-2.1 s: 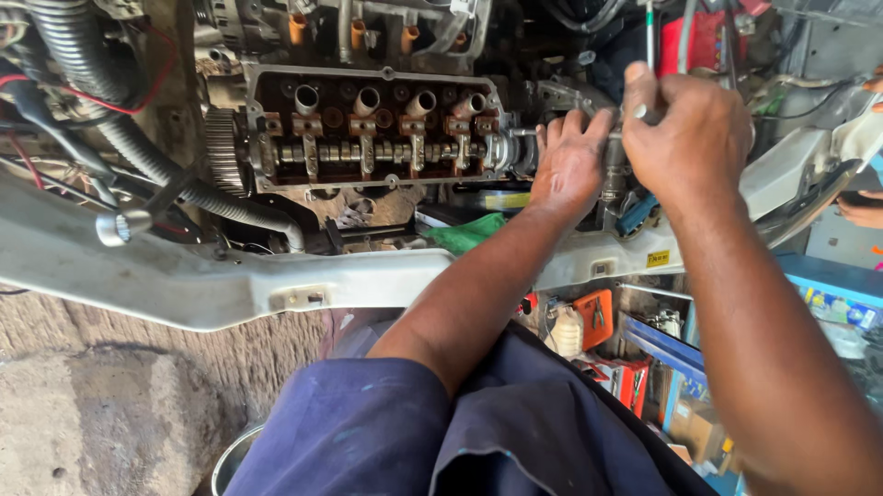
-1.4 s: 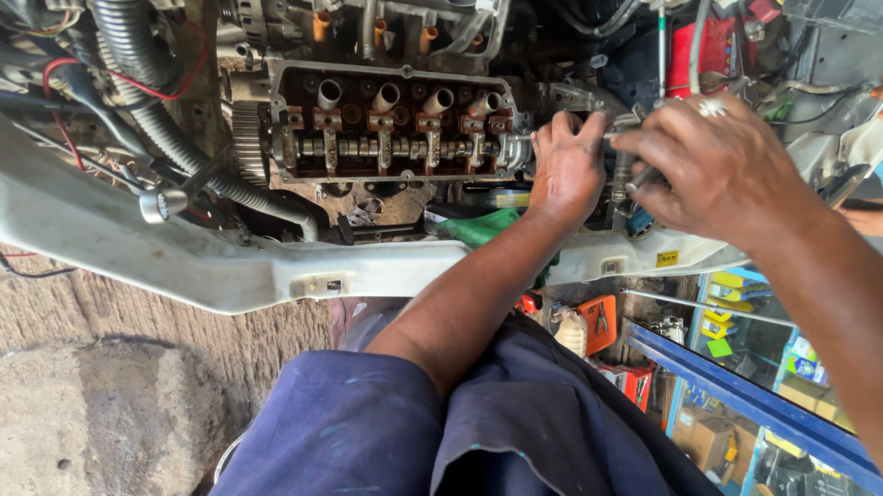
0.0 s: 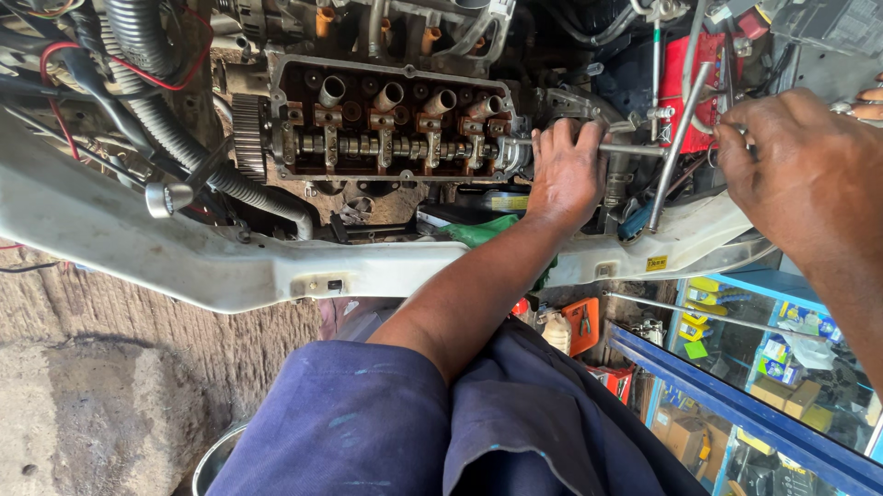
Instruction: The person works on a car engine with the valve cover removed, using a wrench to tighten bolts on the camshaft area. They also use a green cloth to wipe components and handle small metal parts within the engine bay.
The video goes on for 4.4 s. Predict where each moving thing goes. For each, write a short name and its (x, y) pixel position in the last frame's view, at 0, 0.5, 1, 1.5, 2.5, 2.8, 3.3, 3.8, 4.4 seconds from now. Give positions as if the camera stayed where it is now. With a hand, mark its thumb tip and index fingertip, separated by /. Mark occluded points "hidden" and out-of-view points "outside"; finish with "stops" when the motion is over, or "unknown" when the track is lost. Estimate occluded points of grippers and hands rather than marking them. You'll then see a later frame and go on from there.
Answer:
T-handle socket wrench: (635, 149) (613, 144) (619, 153) (635, 181) (653, 213) (649, 201) (645, 197) (638, 191) (641, 191)
left hand: (607, 146)/(601, 128) (594, 162)/(597, 129) (603, 165)/(614, 138) (619, 194)/(636, 168) (648, 206)/(647, 188) (625, 204)/(641, 182) (630, 199)/(636, 176) (621, 192)/(629, 173) (633, 183)/(621, 169)
right hand: (718, 131)/(735, 124) (606, 154)/(644, 141) (631, 132)/(660, 163) (652, 200)/(662, 179) (690, 228)/(708, 192) (682, 227)/(700, 197) (678, 231)/(692, 199) (696, 231)/(684, 199) (738, 188)/(752, 228)

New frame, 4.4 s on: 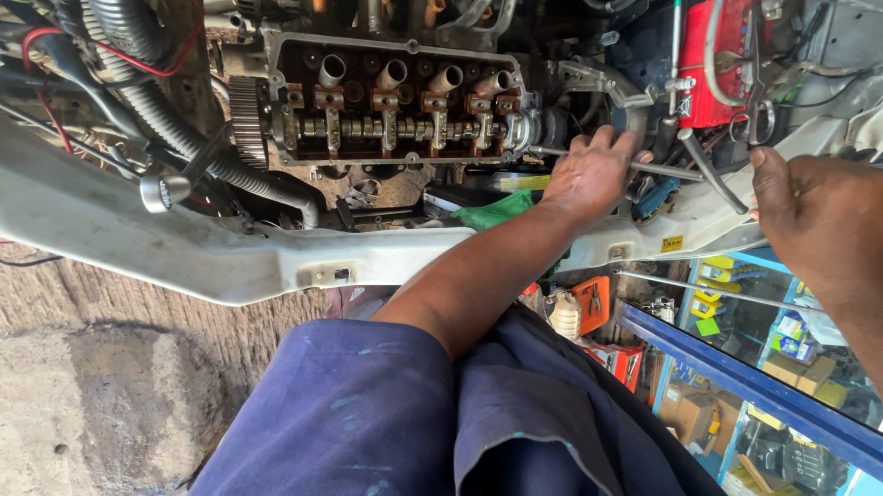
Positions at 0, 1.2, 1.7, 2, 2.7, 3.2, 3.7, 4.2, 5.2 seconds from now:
T-handle socket wrench: (651, 168) (644, 169) (648, 177) (647, 175) (638, 177) (635, 176) (634, 173) (626, 159) (637, 172)
left hand: (643, 159)/(630, 145) (624, 170)/(624, 147) (625, 162)/(622, 147) (632, 159)/(622, 145) (631, 151)/(615, 148) (629, 162)/(619, 150) (612, 158)/(609, 146) (623, 147)/(602, 136) (633, 132)/(605, 132)
right hand: (756, 164)/(769, 206) (745, 187)/(749, 203) (712, 194)/(721, 210) (716, 205)/(752, 200) (723, 134)/(701, 181) (661, 187)/(676, 216) (630, 237)/(676, 213) (641, 179)/(657, 192) (685, 136)/(682, 189)

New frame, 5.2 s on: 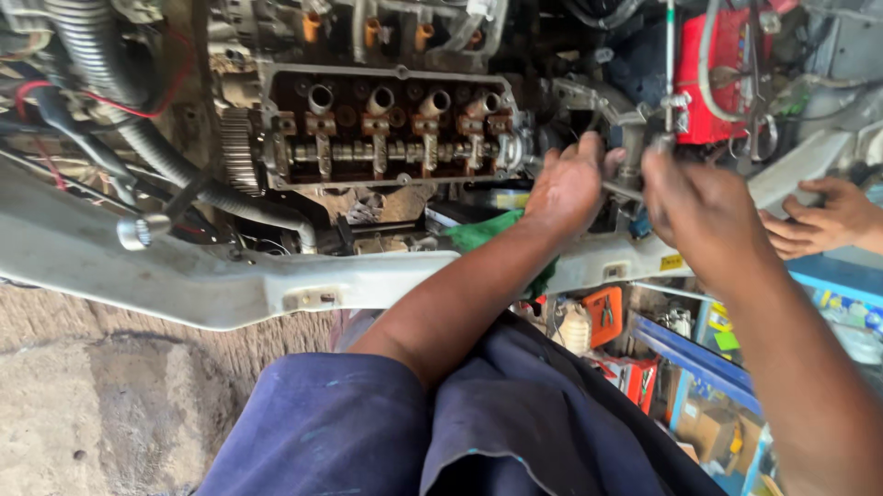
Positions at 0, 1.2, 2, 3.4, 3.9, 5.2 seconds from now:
T-handle socket wrench: (621, 190) (599, 142) (622, 148) (610, 163) (596, 157) (609, 170)
left hand: (619, 150)/(593, 149) (604, 137)/(586, 127) (612, 156)/(611, 127) (583, 174)/(592, 153) (584, 168)/(584, 149) (580, 181)/(590, 155)
right hand: (659, 158)/(661, 209) (611, 162)/(637, 140) (641, 190)/(648, 153) (630, 180)/(650, 166) (614, 160)/(650, 159) (622, 195)/(636, 156)

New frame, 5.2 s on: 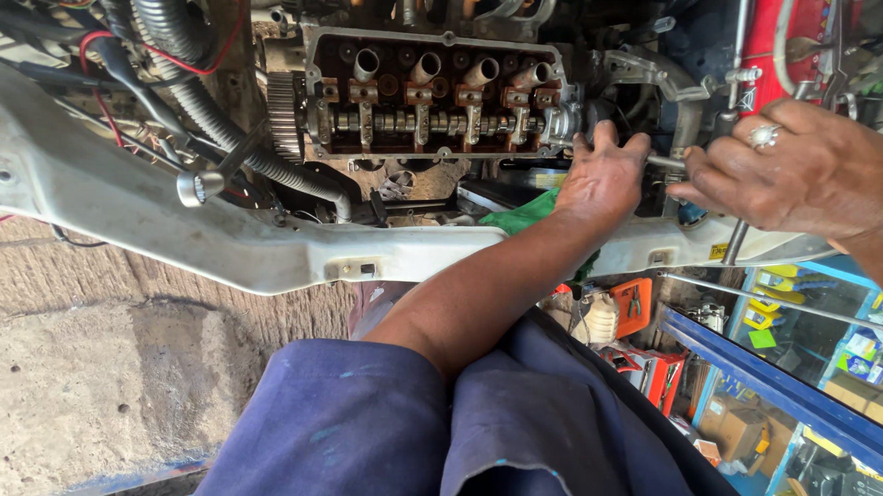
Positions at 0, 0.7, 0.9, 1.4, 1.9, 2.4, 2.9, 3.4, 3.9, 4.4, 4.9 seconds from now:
T-handle socket wrench: (662, 163) (648, 162) (658, 168) (657, 167) (657, 167) (662, 169) (804, 209) (802, 189) (795, 182) (795, 173) (795, 173)
small steel spanner: (826, 89) (826, 89) (826, 89) (826, 89) (826, 89) (826, 89) (826, 89) (826, 89) (826, 89) (830, 69) (799, 95)
left hand: (626, 172)/(639, 145) (625, 167)/(622, 149) (630, 164)/(623, 151) (620, 172)/(624, 148) (617, 177)/(636, 142) (617, 171)/(637, 134) (621, 202)/(611, 152) (513, 195)/(470, 168) (505, 208)/(484, 197) (496, 205)/(475, 196) (497, 201)/(475, 189)
right hand: (677, 190)/(698, 149) (667, 163)/(724, 180) (693, 130)/(718, 177) (687, 157)/(727, 187) (670, 185)/(706, 166) (702, 122)/(714, 178) (818, 250)/(841, 225) (748, 275)/(788, 236) (718, 266)/(764, 234) (817, 85)/(862, 51) (783, 137)/(816, 117)

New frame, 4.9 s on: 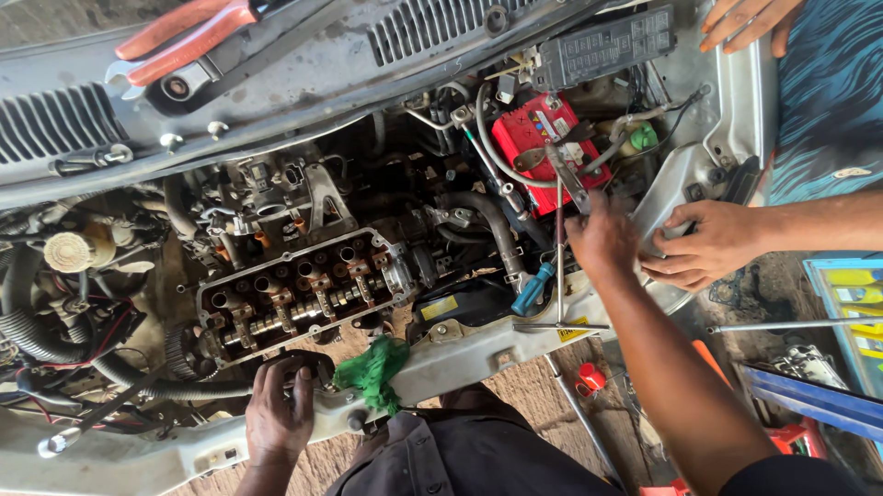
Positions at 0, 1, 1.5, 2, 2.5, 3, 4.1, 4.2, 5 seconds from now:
long offset ring spanner: (103, 411) (103, 411) (103, 411) (58, 429) (109, 351) (70, 362) (66, 395) (59, 355) (85, 424)
left hand: (302, 370)/(295, 363) (278, 395)/(266, 383) outside (153, 394)/(157, 377) (162, 356)/(178, 339) (169, 353)/(189, 337) (177, 342)/(202, 333) (180, 340)/(209, 327) (172, 344)/(203, 332)
right hand: (573, 219)/(591, 194) (518, 291)/(541, 261) outside/(15, 467) outside/(0, 466) (23, 363)/(59, 344) outside outside/(3, 404) outside (30, 463)/(52, 459)

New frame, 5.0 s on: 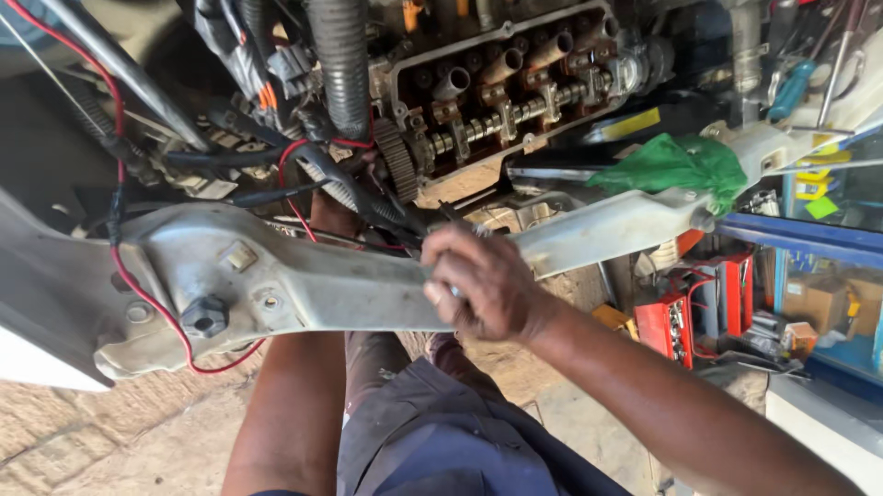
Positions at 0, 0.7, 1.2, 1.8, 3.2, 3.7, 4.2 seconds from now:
long offset ring spanner: (411, 237) (369, 194) (388, 162) (418, 252) (410, 218) (405, 223) (399, 228)
left hand: (324, 175)/(361, 160) (321, 163)/(341, 148) (334, 176)/(357, 161) (332, 184)/(361, 169) (330, 173)/(357, 160) (337, 186)/(363, 178) (338, 161)/(365, 160)
right hand: (429, 276)/(442, 273) (370, 229)/(390, 238) (380, 118)/(400, 131) (419, 288)/(432, 282) (395, 238)/(412, 244) (366, 247)/(390, 255) (408, 293)/(418, 279)

